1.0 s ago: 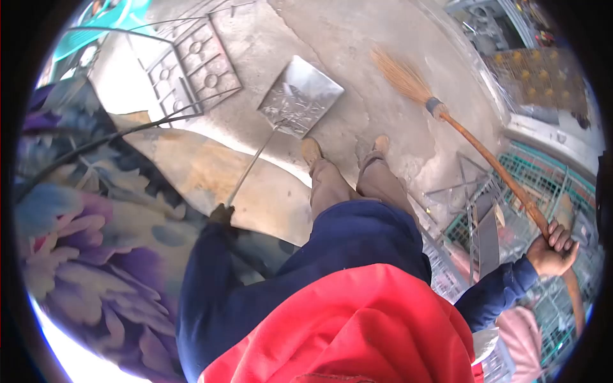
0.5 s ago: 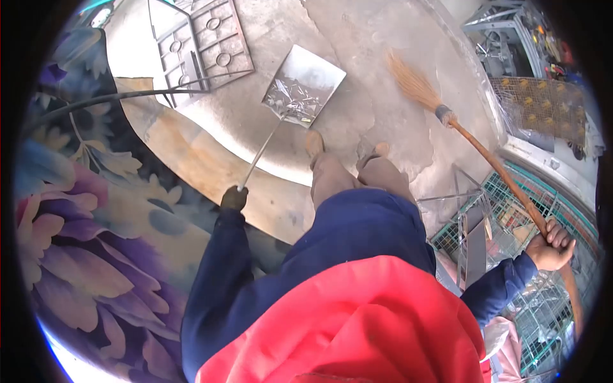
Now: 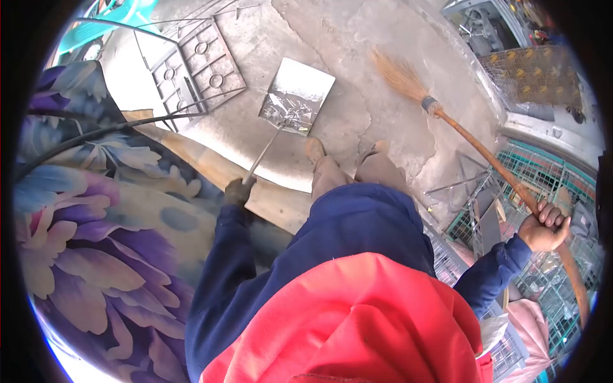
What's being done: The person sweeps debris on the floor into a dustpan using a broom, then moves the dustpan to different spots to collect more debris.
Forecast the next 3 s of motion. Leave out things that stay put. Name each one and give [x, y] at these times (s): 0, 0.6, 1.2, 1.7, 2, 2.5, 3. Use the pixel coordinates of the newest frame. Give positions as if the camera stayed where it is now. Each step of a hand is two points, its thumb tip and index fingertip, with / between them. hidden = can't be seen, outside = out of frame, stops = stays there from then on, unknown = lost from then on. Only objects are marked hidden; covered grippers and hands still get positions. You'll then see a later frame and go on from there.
straw broom with wooden handle: [458, 127] [469, 148] [472, 151] [455, 204] [448, 227] [483, 211] [465, 219]
long-handled metal dustpan: [296, 99] [298, 112] [290, 124] stops
left hand: [253, 179]/[244, 184] [241, 179]/[230, 186] [255, 166]/[241, 160] [437, 195]/[442, 180] [424, 222]/[423, 212] [473, 217]/[474, 208] [469, 235]/[469, 227]
right hand: [568, 220]/[557, 226] [552, 245]/[542, 249] [556, 240]/[545, 243] [537, 286]/[526, 292] [536, 274]/[529, 280] [550, 316]/[541, 316] [553, 342]/[542, 341]

